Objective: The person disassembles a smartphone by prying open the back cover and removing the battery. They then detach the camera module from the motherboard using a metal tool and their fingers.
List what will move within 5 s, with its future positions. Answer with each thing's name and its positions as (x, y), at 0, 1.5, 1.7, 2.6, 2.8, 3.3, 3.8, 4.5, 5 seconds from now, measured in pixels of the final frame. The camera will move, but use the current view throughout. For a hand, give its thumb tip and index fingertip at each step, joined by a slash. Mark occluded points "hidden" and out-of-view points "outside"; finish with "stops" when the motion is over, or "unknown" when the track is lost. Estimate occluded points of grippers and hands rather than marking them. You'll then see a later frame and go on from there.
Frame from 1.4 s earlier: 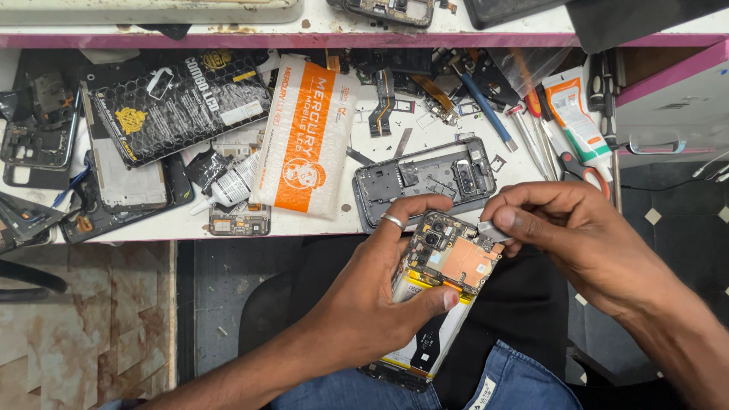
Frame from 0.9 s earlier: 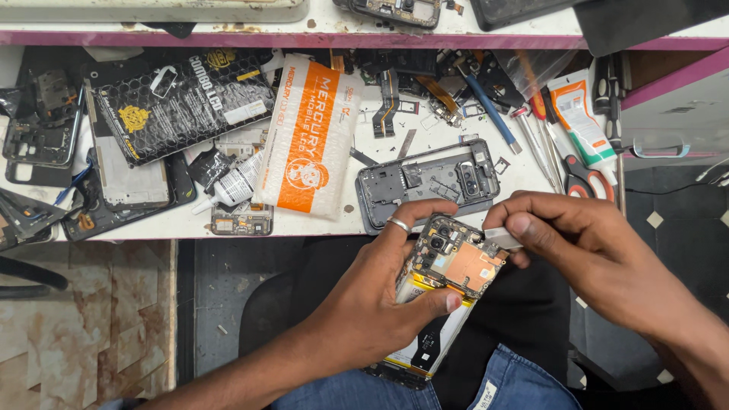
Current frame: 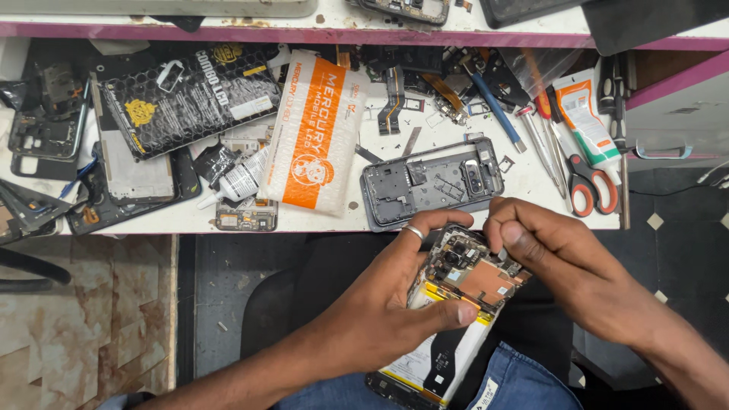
opened smartphone body with battery: (447, 321) (429, 294) (429, 292) (422, 278) (389, 256) (406, 263) (424, 281) (427, 288) (424, 282)
motherboard with copper shield and cameras: (476, 271) (456, 256) (460, 259) (525, 179) (511, 172) (487, 186) (458, 205) (442, 233) (442, 231)
left hand: (477, 315)/(472, 223) (455, 282)/(443, 196) (452, 281)/(441, 194) (443, 258)/(424, 177) (408, 224)/(380, 178) (388, 198)/(413, 199) (439, 259)/(439, 216) (442, 272)/(442, 219) (442, 269)/(443, 225)
right hand: (503, 230)/(498, 261) (474, 280)/(494, 266) (469, 277)/(460, 254) (525, 197)/(515, 213) (513, 190)/(513, 208) (512, 188)/(504, 208) (501, 220)/(489, 237) (480, 241)/(472, 252) (473, 248)/(476, 229)

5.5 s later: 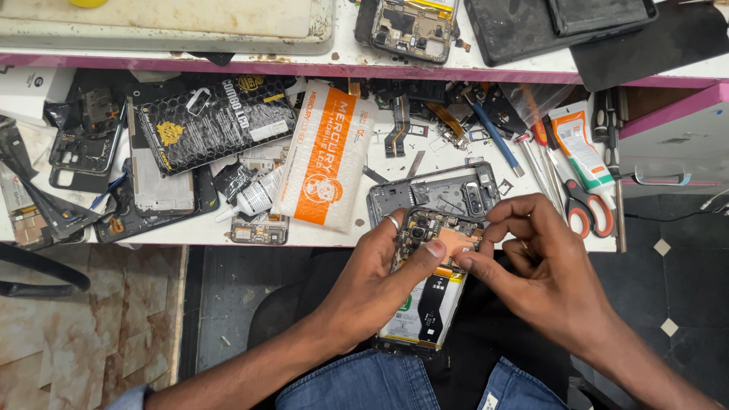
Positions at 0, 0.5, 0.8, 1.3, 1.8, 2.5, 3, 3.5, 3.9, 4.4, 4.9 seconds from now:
left hand: (440, 244)/(443, 229) (437, 246)/(444, 235) (439, 248)/(445, 238) (444, 259)/(437, 242) (439, 251)/(438, 239) (442, 253)/(443, 235) (424, 242)/(449, 243) (421, 236)/(444, 227) (426, 240)/(454, 230) (430, 243)/(454, 231) (428, 244)/(451, 237)
right hand: (468, 261)/(487, 221) (471, 262)/(463, 253) (472, 257)/(464, 254) (478, 246)/(465, 253) (461, 275)/(454, 246) (465, 260)/(459, 249) (475, 249)/(468, 250) (477, 248)/(484, 208) (491, 239)/(493, 219) (498, 235)/(497, 226) (492, 239)/(498, 224)

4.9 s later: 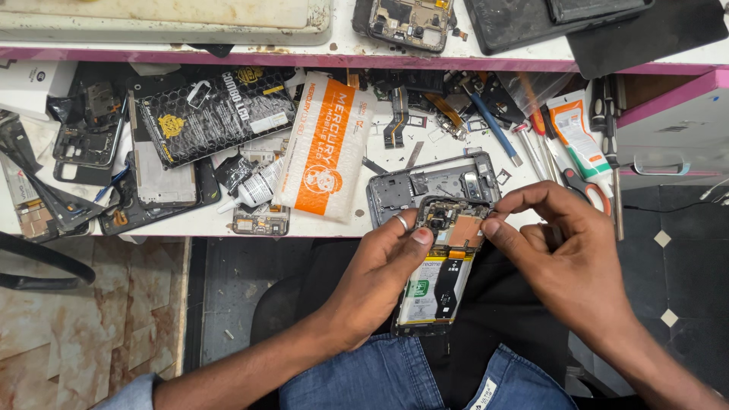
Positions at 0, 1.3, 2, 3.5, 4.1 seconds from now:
opened smartphone body with battery: (439, 268) (443, 275) (442, 276) (433, 286) (434, 287)
motherboard with copper shield and cameras: (454, 227) (455, 230) (453, 236) (444, 238) (445, 239)
left hand: (427, 232)/(450, 226) (442, 266)/(453, 227) (433, 239)/(459, 239) (446, 253)/(454, 238) (447, 253)/(456, 231)
right hand: (490, 227)/(496, 212) (499, 225)/(493, 209) (490, 233)/(499, 207) (506, 218)/(486, 246) (481, 264)/(482, 260)

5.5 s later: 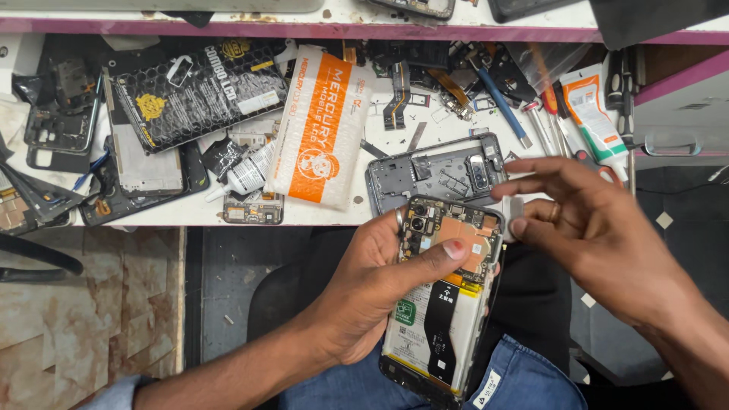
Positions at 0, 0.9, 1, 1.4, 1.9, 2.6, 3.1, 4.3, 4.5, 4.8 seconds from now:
opened smartphone body with battery: (440, 301) (439, 300) (441, 299) (440, 299) (437, 297) (439, 283) (442, 283) (428, 287) stops
motherboard with copper shield and cameras: (452, 238) (452, 239) (453, 239) (452, 238) (447, 236) (447, 225) (450, 226) (473, 205) (461, 211) (451, 227)
thin metal pry blade: (515, 214) (537, 218) (535, 220) (528, 230) (545, 223) (525, 220) (513, 218) (554, 210) (530, 215) hidden
left hand: (459, 250)/(475, 227) (453, 249)/(472, 233) (453, 249)/(472, 233) (454, 250)/(471, 233) (453, 245)/(472, 226) (449, 242)/(459, 226) (460, 283)/(464, 234) (455, 255)/(455, 238) (456, 267)/(453, 243) (456, 272)/(451, 241)
right hand: (522, 228)/(511, 179) (558, 219)/(565, 221) (549, 231)/(561, 229) (534, 238)/(533, 194) (556, 222)/(547, 187) (518, 209)/(509, 199) (481, 247)/(494, 214) (519, 212)/(532, 197) (506, 221)/(519, 206) (495, 232)/(509, 217)

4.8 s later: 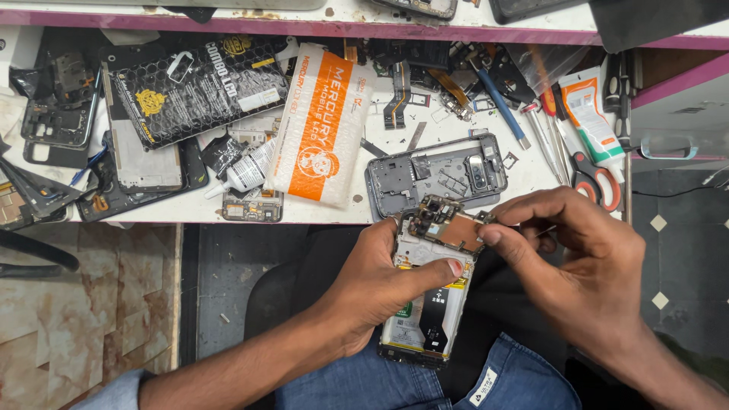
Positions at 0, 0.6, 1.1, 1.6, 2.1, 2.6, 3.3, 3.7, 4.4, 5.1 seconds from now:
opened smartphone body with battery: (429, 290) (425, 299) (419, 290) (419, 291) (418, 299) (419, 302) (422, 300) stops
motherboard with copper shield and cameras: (452, 227) (452, 224) (497, 178) (539, 220) (508, 297) (494, 273) (522, 286) (520, 280) (517, 254) (494, 285)
left hand: (457, 271)/(452, 241) (456, 272)/(452, 245) (448, 264)/(441, 239) (447, 267)/(440, 241) (451, 275)/(445, 245) (450, 279)/(449, 264) (450, 275)/(449, 254) stops
right hand: (496, 233)/(510, 217) (494, 229)/(503, 212) (529, 186)/(529, 159) (551, 175)/(529, 188) (468, 258)/(468, 252) (454, 271)/(448, 247) (489, 245)/(485, 241) (485, 250)/(484, 234) (482, 247)/(471, 220) (473, 245)/(474, 214)

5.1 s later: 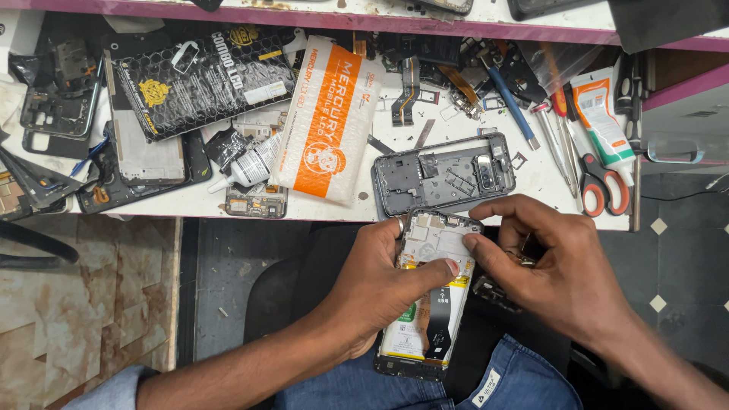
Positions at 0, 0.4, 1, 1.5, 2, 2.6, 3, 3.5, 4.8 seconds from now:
motherboard with copper shield and cameras: (499, 287) (505, 293) (508, 285) (514, 297) (525, 289) (516, 298) (525, 297) (517, 301) (516, 293)
right hand: (478, 246)/(480, 215) (480, 237)/(474, 217) (485, 242)/(483, 227) (479, 252)/(474, 224) (493, 229)/(476, 222) (478, 237)/(463, 235) (479, 232)/(469, 235) (481, 238)/(461, 230) (491, 225)/(469, 222)

